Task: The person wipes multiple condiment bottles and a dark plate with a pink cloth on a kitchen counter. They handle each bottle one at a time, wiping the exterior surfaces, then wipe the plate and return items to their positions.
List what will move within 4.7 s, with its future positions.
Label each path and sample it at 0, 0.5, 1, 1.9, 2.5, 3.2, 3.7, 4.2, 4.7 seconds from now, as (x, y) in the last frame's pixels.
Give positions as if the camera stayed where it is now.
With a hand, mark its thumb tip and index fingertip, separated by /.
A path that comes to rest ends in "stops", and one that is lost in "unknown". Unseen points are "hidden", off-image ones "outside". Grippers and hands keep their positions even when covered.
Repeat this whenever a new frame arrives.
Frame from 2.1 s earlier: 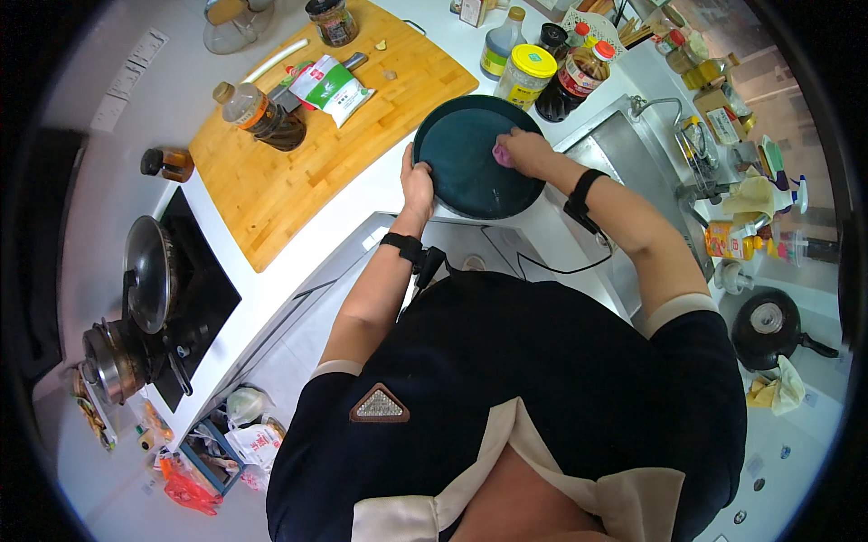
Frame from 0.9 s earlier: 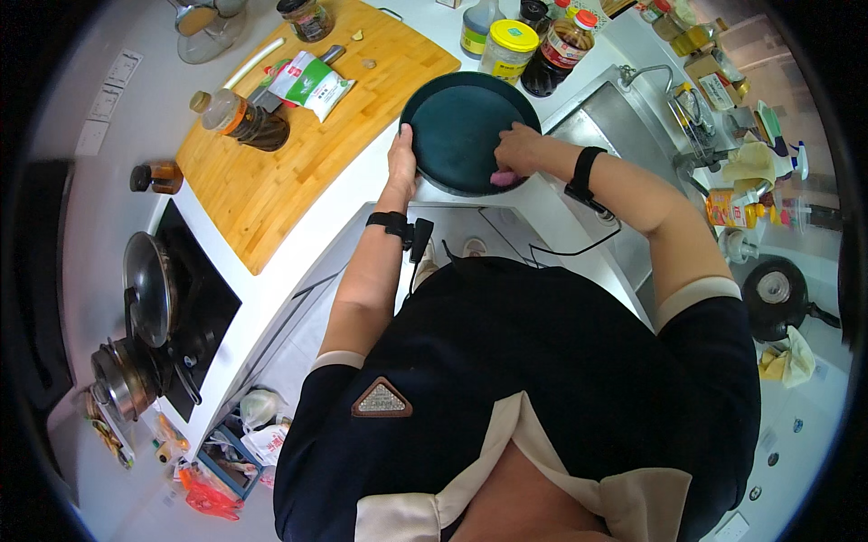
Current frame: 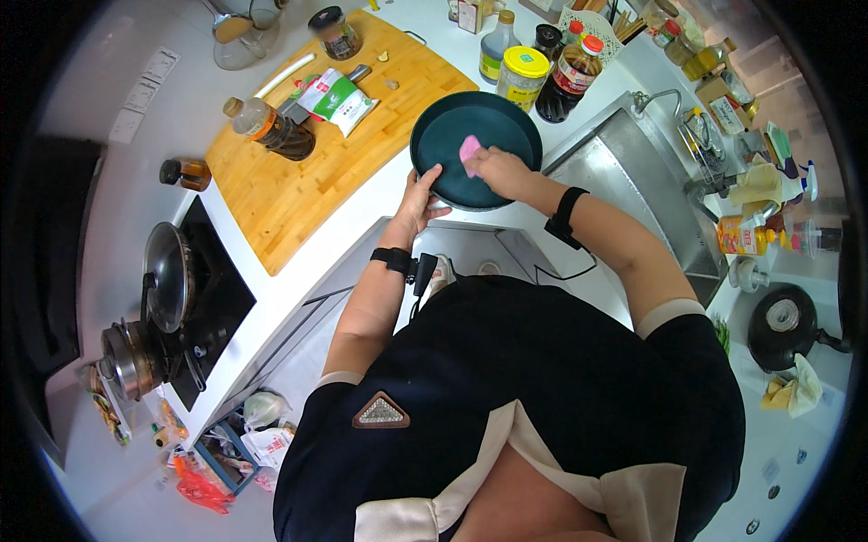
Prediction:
dark green round tray: (475, 150) (472, 157) (480, 157) (474, 157) (433, 146) (409, 95) (383, 99) (664, 111) (702, 159)
pink cloth: (471, 153) (465, 173) (459, 193) (489, 161) (456, 83) (493, 115) (474, 144) (634, 178) hidden
left hand: (438, 165)/(433, 169) (416, 161)/(423, 162) (419, 150)/(437, 152) (421, 154)/(422, 144) (368, 149)/(359, 120) (347, 135)/(328, 117) (330, 145)/(316, 123) (588, 140)/(619, 70) (653, 193)/(714, 179)
right hand: (482, 179)/(468, 170) (511, 155)/(511, 152) (449, 184)/(452, 194) (488, 159)/(486, 152) (463, 82)/(469, 76) (484, 103)/(491, 108) (471, 116)/(471, 137) (660, 169)/(639, 168) (693, 192)/(691, 178)

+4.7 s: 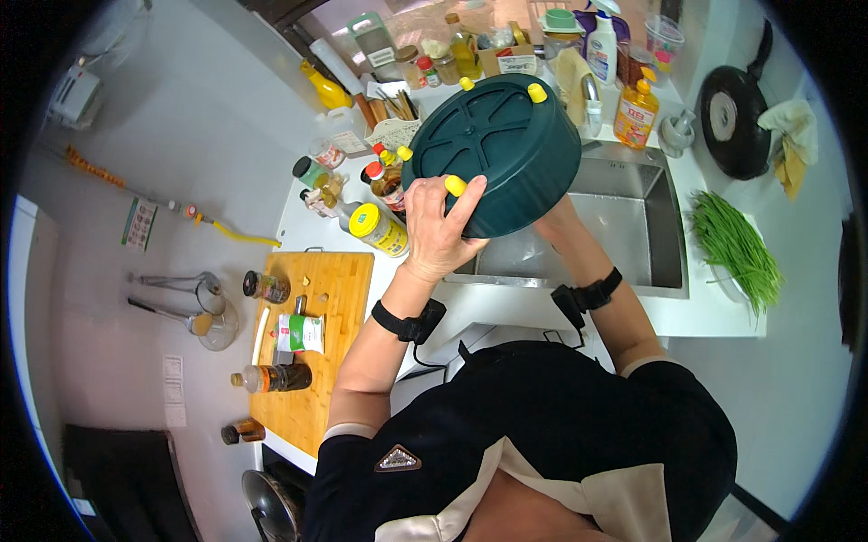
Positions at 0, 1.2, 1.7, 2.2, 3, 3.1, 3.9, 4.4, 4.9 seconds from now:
dark green round tray: (491, 152) (432, 234) (422, 189) (411, 175) (409, 213) (403, 212) (316, 303) (302, 308) (283, 280)
pink cloth: hidden (415, 175) (483, 182) (481, 176) (472, 167) (474, 178) (398, 268) (378, 309) (360, 302)
left hand: (481, 227)/(477, 176) (427, 241)/(390, 202) (387, 231)/(353, 205) (392, 240)/(371, 218) (365, 255)/(348, 236) (362, 254)/(343, 237) (305, 342)/(310, 328) (300, 336)/(311, 330) (280, 323)/(299, 313)
right hand: (529, 171)/(520, 162) (435, 209)/(413, 185) (482, 173)/(475, 172) (472, 179)/(467, 175) (466, 174)/(466, 181) (467, 184)/(468, 187) (398, 289)/(394, 282) (342, 295)/(357, 301) (325, 269)/(337, 277)

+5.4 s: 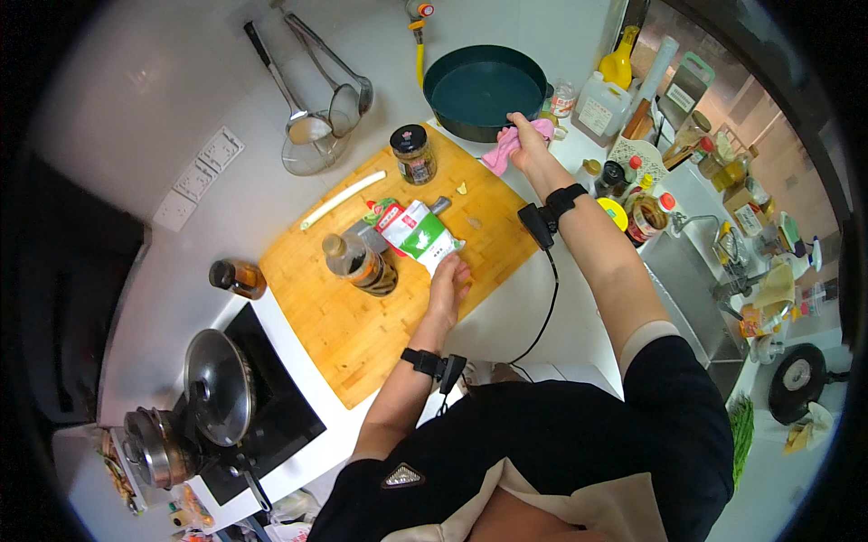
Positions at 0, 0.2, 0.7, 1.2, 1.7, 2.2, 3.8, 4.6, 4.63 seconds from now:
dark green round tray: (484, 92) (477, 98) (471, 114) stops
pink cloth: (510, 146) (496, 144) (477, 155) (486, 159) (482, 191) (503, 247) (493, 238) (491, 261) (492, 262)
large red-capped soy sauce bottle: (647, 220) (647, 220) (647, 220) (647, 220) (647, 220) (647, 220) (633, 200) (466, 79) (466, 80)
left hand: (453, 256)/(458, 254) (453, 261)/(456, 258) (455, 269)/(458, 265) (452, 269)/(457, 266) (448, 245)/(464, 245) (500, 238)/(503, 231) (491, 230)/(490, 226) (490, 255)/(492, 249) (490, 256)/(493, 250)
right hand: (505, 114)/(508, 120) (492, 116)/(498, 122) (484, 128)/(483, 135) (490, 137)/(494, 143) (472, 195)/(469, 204) (552, 263)/(557, 250) (643, 182)/(654, 150) (452, 70)/(481, 54) (451, 71)/(479, 56)

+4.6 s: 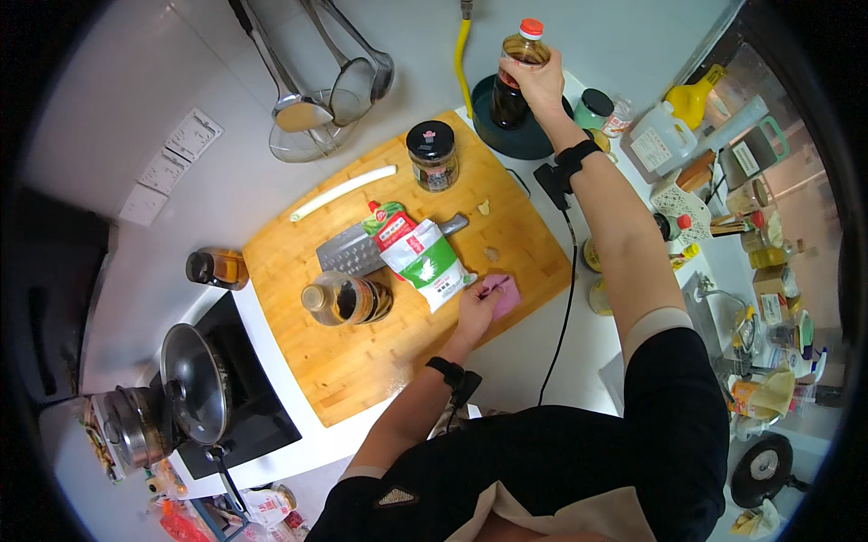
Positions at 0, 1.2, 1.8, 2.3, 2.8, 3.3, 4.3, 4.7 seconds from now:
pink cloth: (502, 294) (499, 289) (504, 279) (517, 274) (516, 262) (489, 170) (551, 246) (578, 275)
gold-capped bottle with orange label: (349, 299) (349, 299) (348, 278) (563, 79) (542, 73) (540, 71) (537, 57) (537, 57)
yellow-lidded jar: (601, 297) (601, 297) (601, 297) (601, 297) (601, 297) (601, 297) (601, 297) (622, 289)
left hand: (501, 288)/(505, 280) (507, 286)/(511, 280) (506, 279)/(510, 279) (517, 271)/(516, 262) (516, 259)/(517, 247) (488, 172)/(486, 160) (566, 245)/(566, 236) (589, 273)/(583, 258)
right hand: (501, 62)/(539, 49) (393, 310)/(359, 229) (344, 317)/(336, 252) (538, 73)/(575, 65) (521, 78)/(554, 72) (523, 97)/(553, 95) (573, 242)/(575, 230) (604, 315)/(651, 293)

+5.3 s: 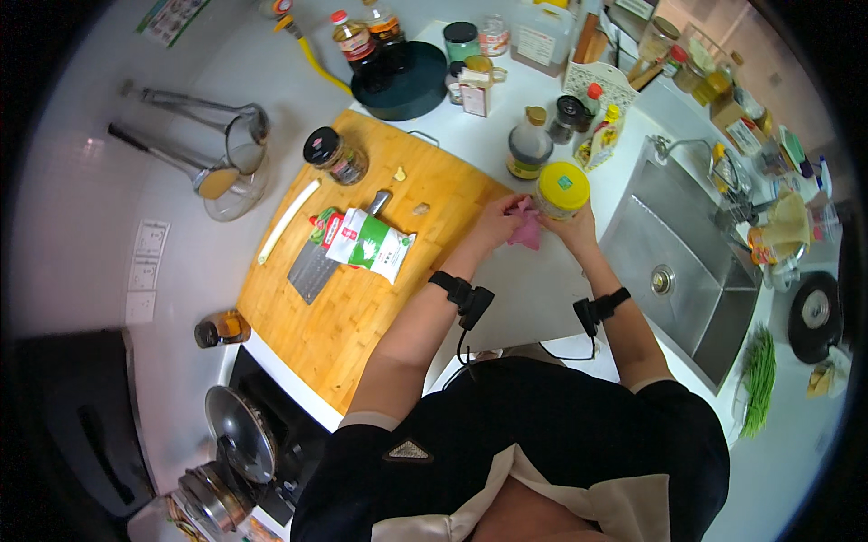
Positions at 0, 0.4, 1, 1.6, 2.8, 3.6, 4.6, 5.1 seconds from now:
pink cloth: (525, 224) (458, 198) (427, 187) (419, 190) (364, 202) (376, 205) (469, 176) (427, 182)
yellow-lidded jar: (560, 192) (498, 151) (408, 47) (419, 46) stops
black-lidded sauce jar: (335, 156) (335, 156) (335, 156) (335, 156) (340, 121) (376, 82) stops
small vinegar jug with yellow-green label: (529, 145) (529, 145) (529, 145) (529, 145) (529, 145) (529, 145) (527, 145) (430, 65)
left hand: (529, 217)/(530, 202) (455, 198)/(456, 178) (421, 189)/(419, 173) (412, 193)/(409, 175) (356, 207)/(350, 196) (368, 210)/(362, 196) (460, 175)/(459, 160) (418, 185)/(415, 172)
right hand: (539, 216)/(565, 185) (485, 190)/(505, 141) (395, 61)/(431, 37) (403, 58)/(438, 37) (338, 139)/(347, 104) (364, 98)/(390, 66) (529, 138)/(542, 143) (442, 43)/(443, 51)

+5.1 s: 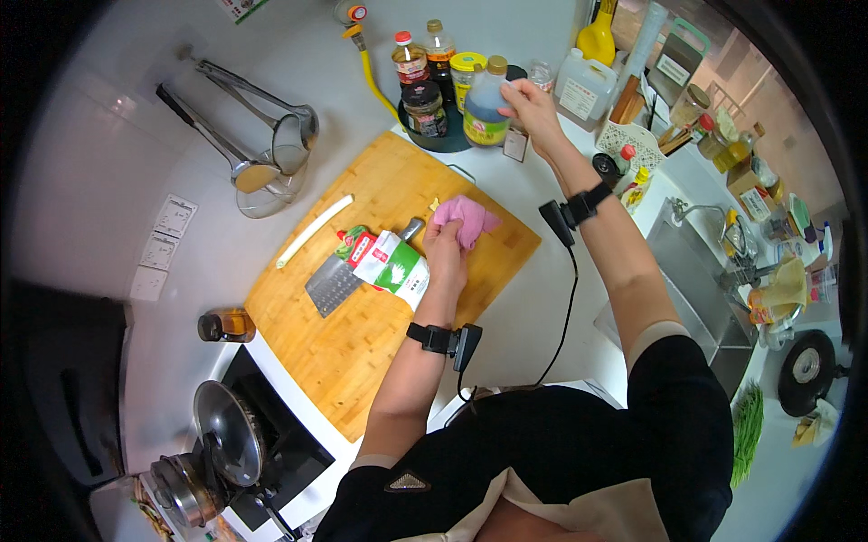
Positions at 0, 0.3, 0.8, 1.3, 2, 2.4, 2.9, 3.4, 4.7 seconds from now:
pink cloth: (465, 218) (444, 227) (460, 231) (502, 255) (484, 251) (484, 234) (493, 231) stops
small vinegar jug with yellow-green label: (487, 106) (461, 93) (462, 101) stops
black-topped pepper grinder: (605, 169) (605, 169) (605, 169) (597, 177) (514, 169) (479, 152) (470, 149) stops
yellow spouted sauce pouch: (633, 190) (633, 190) (633, 190) (633, 190) (633, 190) (633, 190) (633, 190) (622, 197) (500, 154)
left hand: (457, 219)/(455, 206) (439, 227)/(437, 214) (452, 233)/(451, 219) (494, 246)/(497, 238) (477, 244)/(479, 236) (477, 230)/(477, 221) (488, 226)/(490, 220) stops
right hand: (501, 86)/(500, 93) (463, 74)/(462, 81) (470, 97)/(486, 86) (573, 191)/(595, 185) (504, 188)/(519, 172) (473, 171)/(484, 152) (575, 209)/(585, 215) (610, 208)/(618, 213) (605, 188)/(628, 189)

